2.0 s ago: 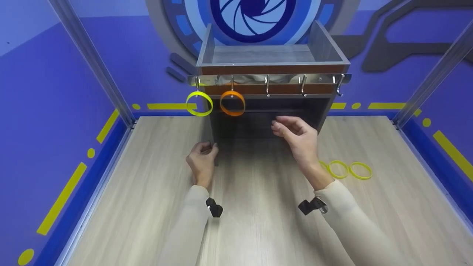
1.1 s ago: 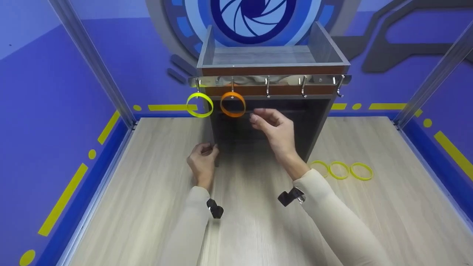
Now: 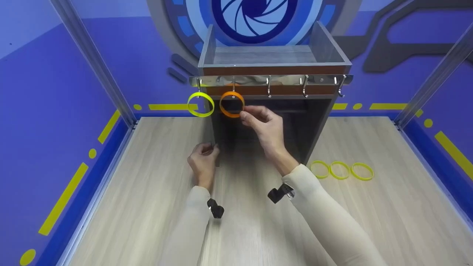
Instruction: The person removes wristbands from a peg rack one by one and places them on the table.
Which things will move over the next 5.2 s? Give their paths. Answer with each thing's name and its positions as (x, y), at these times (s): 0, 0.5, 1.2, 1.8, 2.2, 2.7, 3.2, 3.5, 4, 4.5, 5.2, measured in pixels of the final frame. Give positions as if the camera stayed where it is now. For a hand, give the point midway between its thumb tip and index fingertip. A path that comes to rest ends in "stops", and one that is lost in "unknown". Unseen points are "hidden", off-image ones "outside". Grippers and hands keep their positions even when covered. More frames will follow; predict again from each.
orange wristband: (232, 104) (229, 104) (233, 106) (253, 120) (269, 125) (288, 135) (307, 145) (315, 152) (323, 162) (324, 173) (325, 182)
right hand: (245, 115) (244, 111) (249, 113) (269, 126) (284, 131) (302, 140) (321, 151) (329, 157) (337, 166) (338, 176) (339, 183)

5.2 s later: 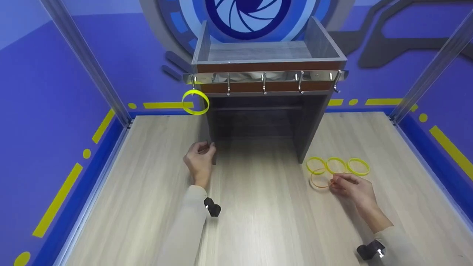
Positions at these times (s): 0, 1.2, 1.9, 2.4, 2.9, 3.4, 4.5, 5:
right hand: (336, 179) (337, 183) (338, 172) (332, 163) (316, 154) (297, 143) (263, 124) (251, 118)

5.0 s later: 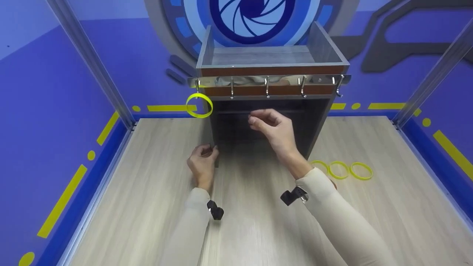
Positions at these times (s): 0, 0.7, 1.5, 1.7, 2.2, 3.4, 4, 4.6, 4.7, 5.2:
yellow wristband: (199, 105) (199, 105) (198, 106) (198, 106) (199, 103) (212, 105) (232, 112) (256, 120) (260, 121) (282, 127)
right hand: (254, 121) (235, 114) (213, 111) (213, 110) (215, 108) (229, 110) (247, 117) (271, 126) (275, 127) (297, 133)

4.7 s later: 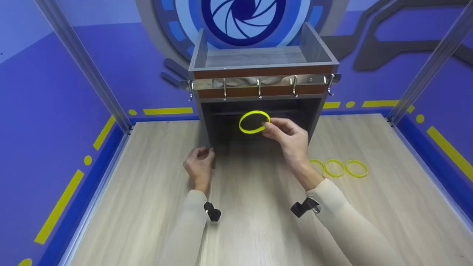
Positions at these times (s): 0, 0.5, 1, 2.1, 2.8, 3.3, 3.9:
yellow wristband: (254, 122) (277, 127) (303, 138) (342, 164) (345, 176) (345, 183) (344, 184)
right hand: (269, 127) (291, 132) (316, 143) (353, 169) (358, 180) (357, 184) (358, 187)

